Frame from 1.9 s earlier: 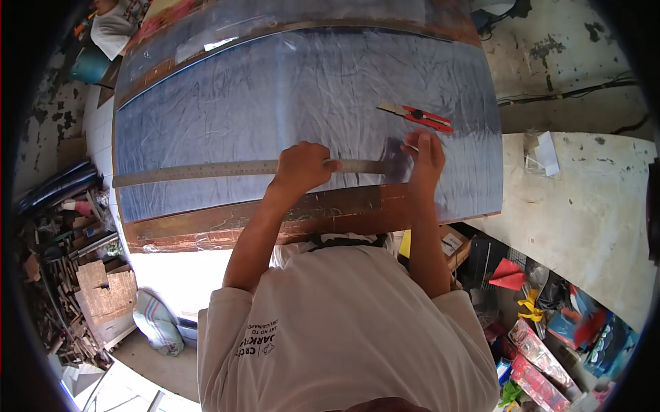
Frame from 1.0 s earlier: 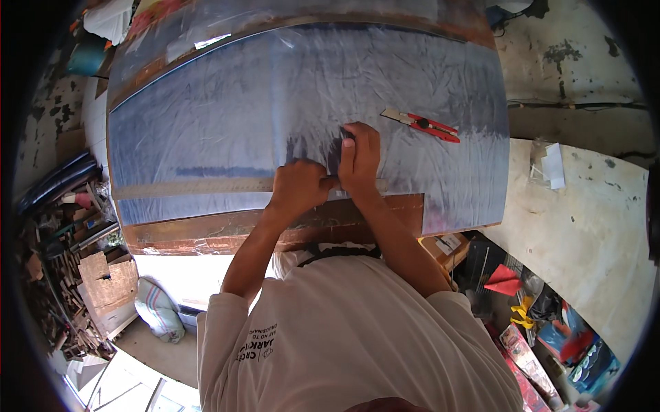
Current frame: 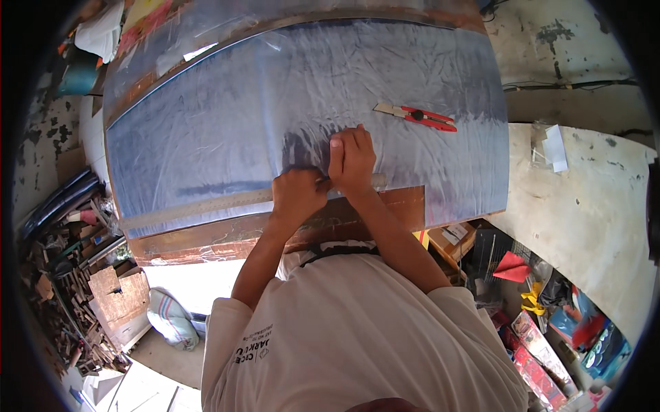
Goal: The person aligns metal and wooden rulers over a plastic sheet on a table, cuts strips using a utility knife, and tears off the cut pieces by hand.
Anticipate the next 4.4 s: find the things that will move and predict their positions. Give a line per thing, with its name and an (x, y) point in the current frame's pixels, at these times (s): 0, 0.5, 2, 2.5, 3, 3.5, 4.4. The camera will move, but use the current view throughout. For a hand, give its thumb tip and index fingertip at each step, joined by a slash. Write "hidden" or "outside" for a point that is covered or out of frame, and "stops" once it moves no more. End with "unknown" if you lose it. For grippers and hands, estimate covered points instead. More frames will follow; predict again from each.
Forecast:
long steel ruler: (251, 198) (253, 194) (272, 180) (247, 185) (240, 196) (237, 210) (270, 229)
left hand: (327, 183)/(320, 184) (324, 177)/(313, 178) (320, 174)/(305, 174) (327, 175)/(308, 179) (323, 181)/(306, 185) (326, 187)/(308, 195) (303, 227)/(279, 228)
right hand: (334, 141)/(335, 138) (370, 150)/(365, 144) (385, 172)/(398, 160) (341, 144)/(348, 118) (331, 143)/(337, 119) (331, 145)/(337, 117) (400, 199)/(395, 180)

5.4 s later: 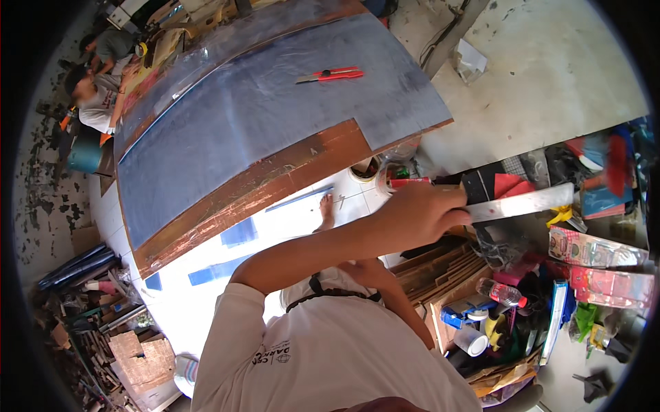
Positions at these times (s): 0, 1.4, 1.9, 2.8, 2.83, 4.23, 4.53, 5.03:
long steel ruler: (454, 215) (411, 168) (366, 161) (362, 148) stops
left hand: (466, 219)/(455, 211) (339, 108)/(338, 99) (338, 118)/(331, 96) (347, 126)/(336, 100) stops
right hand: (334, 266)/(331, 247) (405, 222)/(411, 218) (386, 232)/(393, 228) (385, 215)/(389, 185) (385, 215)/(389, 185) (386, 218)/(389, 195) (386, 217)/(388, 190) (377, 203)/(384, 180)

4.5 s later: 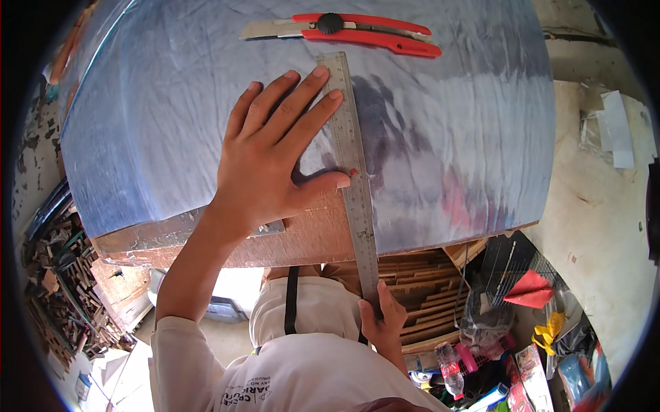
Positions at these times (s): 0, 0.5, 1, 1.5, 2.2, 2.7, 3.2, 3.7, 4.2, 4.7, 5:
long steel ruler: (360, 216) (360, 213) (362, 209) (361, 210) (363, 215) (366, 225) (363, 224) (364, 225) (365, 234) (370, 231) (365, 229)
red utility knife: (338, 29) (338, 29) (338, 29) (338, 29) (338, 29) (338, 29) (338, 29) (338, 29) (338, 29) (352, 30) (336, 19)
right hand: (363, 302)/(381, 280) (357, 290)/(382, 264) (360, 285)/(379, 258) (358, 286)/(377, 259) (360, 281)/(378, 253) (361, 269)/(381, 239) (360, 268)/(377, 236) (362, 266)/(380, 235) (365, 269)/(383, 240) (411, 38)/(413, 2) (355, 31)/(360, 17)

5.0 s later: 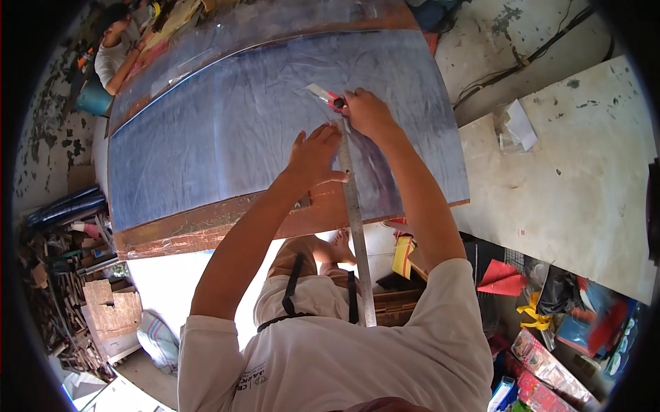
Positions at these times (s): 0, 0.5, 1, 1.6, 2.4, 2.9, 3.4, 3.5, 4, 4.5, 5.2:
red utility knife: (338, 103) (373, 158) (375, 174) (357, 270) (358, 268) (358, 267) (360, 269) (361, 268) (373, 166) (355, 165) (355, 160)
right hand: (347, 109)/(349, 102) (371, 177)/(376, 153) (369, 191)/(379, 162) (354, 270)/(366, 245) (361, 270)/(366, 241) (358, 268)/(366, 242) (356, 269)/(367, 244) (357, 268)/(369, 244) (374, 186)/(380, 154) (355, 189)/(359, 145) (355, 180)/(360, 142)

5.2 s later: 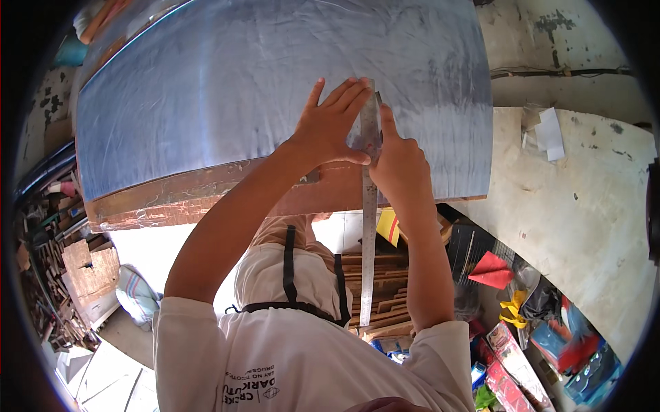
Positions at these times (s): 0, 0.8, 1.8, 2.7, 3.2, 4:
red utility knife: (379, 132) (379, 178) (381, 136) (377, 128) (378, 180) (379, 132)
right hand: (375, 155)/(388, 110) (381, 206)/(387, 156) (373, 161)/(391, 115) (374, 166)/(383, 123) (380, 219)/(386, 174) (373, 159)/(387, 112)

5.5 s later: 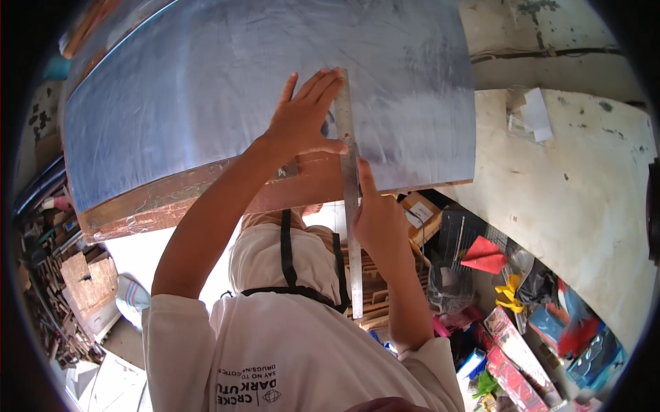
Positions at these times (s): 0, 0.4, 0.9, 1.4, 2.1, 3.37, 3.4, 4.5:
long steel ruler: (351, 194) (351, 193) (350, 190) (350, 195) (351, 199) (400, 204) (399, 205) (348, 198)
red utility knife: (359, 175) (368, 134) (357, 128) (355, 125) (357, 175) (403, 255) (402, 255) (367, 277)
left hand: (339, 152)/(341, 81) (341, 156)/(342, 83) (342, 156)/(341, 85) (340, 151)/(340, 82) (339, 150)/(343, 79) (332, 109)/(326, 69) (331, 108)/(326, 70) (331, 117)/(332, 95)
right hand: (366, 212)/(369, 161) (369, 157)/(376, 109) (351, 150)/(365, 104) (350, 152)/(361, 107) (356, 208)/(366, 164) (385, 249)/(391, 239) (383, 250)/(391, 240) (351, 275)/(357, 267)

